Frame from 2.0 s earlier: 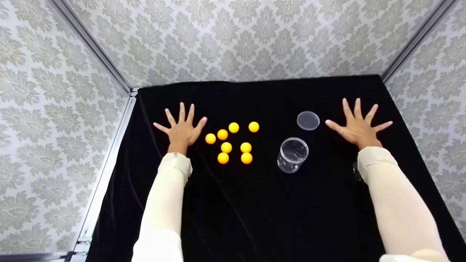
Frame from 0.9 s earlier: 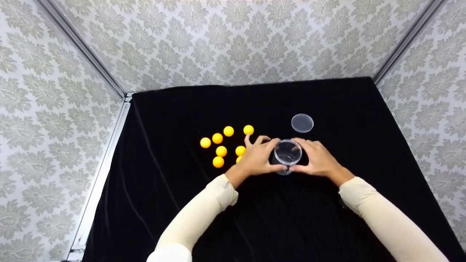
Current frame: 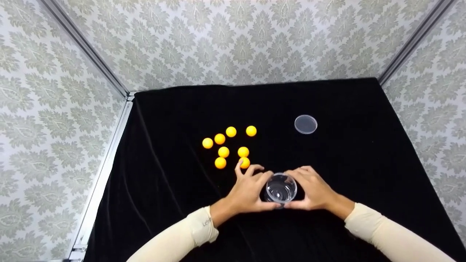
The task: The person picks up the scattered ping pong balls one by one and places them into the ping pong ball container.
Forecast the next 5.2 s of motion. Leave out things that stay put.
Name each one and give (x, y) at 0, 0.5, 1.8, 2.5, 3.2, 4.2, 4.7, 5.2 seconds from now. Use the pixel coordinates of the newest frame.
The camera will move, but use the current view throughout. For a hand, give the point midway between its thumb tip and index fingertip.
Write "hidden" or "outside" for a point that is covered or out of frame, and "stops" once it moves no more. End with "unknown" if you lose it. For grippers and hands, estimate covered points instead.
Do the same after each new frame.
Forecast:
orange ping pong ball: (221, 163) (221, 163) (220, 163) (239, 164) (283, 190) (281, 192) (279, 192) (278, 196)
left hand: (272, 187) (270, 189) (217, 163) (236, 162) (279, 187) (277, 191) (276, 189) (264, 173)

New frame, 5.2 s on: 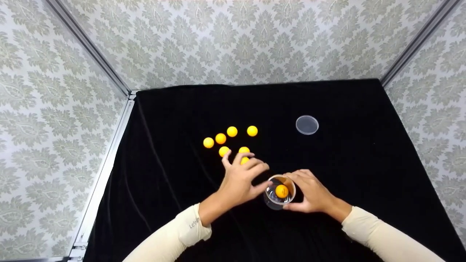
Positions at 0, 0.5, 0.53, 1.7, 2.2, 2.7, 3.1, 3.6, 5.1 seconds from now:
orange ping pong ball: (224, 151) hidden hidden (225, 152) (225, 152) (231, 148) (247, 149) (268, 162) (277, 187)
left hand: (265, 173) (239, 150) (238, 149) (224, 148) (224, 149) (229, 146) (245, 147) (267, 162) (279, 182)

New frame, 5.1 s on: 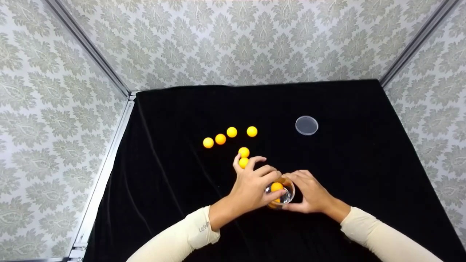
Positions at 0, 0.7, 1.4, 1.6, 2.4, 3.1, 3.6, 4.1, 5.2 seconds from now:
orange ping pong ball: (244, 163) (244, 163) (244, 163) (244, 163) (244, 163) (245, 163) (245, 163) (248, 161) (282, 186)
left hand: (278, 182) (272, 168) (247, 148) (243, 148) (242, 159) (244, 163) (243, 162) (247, 160) (280, 184)

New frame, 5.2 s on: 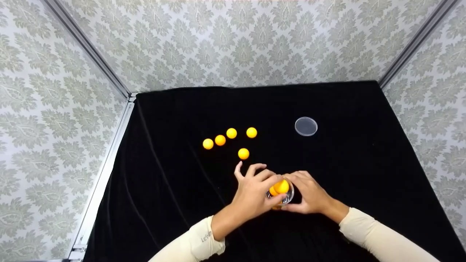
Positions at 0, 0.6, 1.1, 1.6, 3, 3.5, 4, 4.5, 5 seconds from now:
orange ping pong ball: (282, 186) (281, 188) (276, 190) (270, 193) stops
left hand: (280, 184) (280, 186) (278, 186) (275, 178) (243, 142) (243, 146) stops

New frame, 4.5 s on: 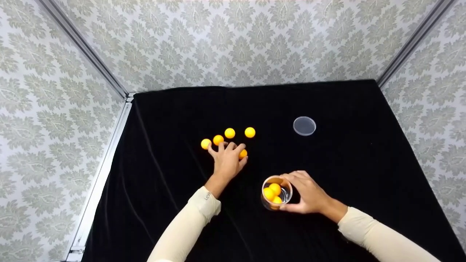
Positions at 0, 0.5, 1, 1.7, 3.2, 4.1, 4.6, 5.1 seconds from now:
orange ping pong ball: (242, 154) (242, 153) (248, 151) (272, 166) (281, 193) stops
left hand: (241, 150) (241, 149) (247, 148) (272, 164) (283, 185) (270, 150) (261, 130) (258, 123)

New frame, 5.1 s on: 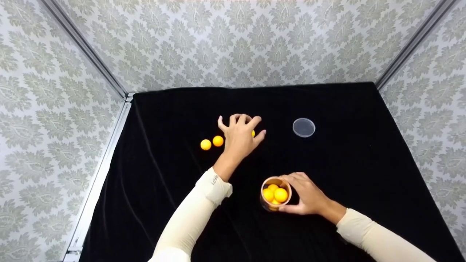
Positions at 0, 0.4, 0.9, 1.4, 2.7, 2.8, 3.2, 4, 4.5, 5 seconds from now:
orange ping pong ball: (251, 133) (251, 133) (251, 133) (250, 133) (250, 133) (251, 133) (259, 139) (277, 173) (283, 189) (282, 189)
left hand: (258, 124) (255, 122) (253, 123) (250, 127) (249, 130) (250, 130) (257, 136) (277, 172) (281, 189) (280, 187)

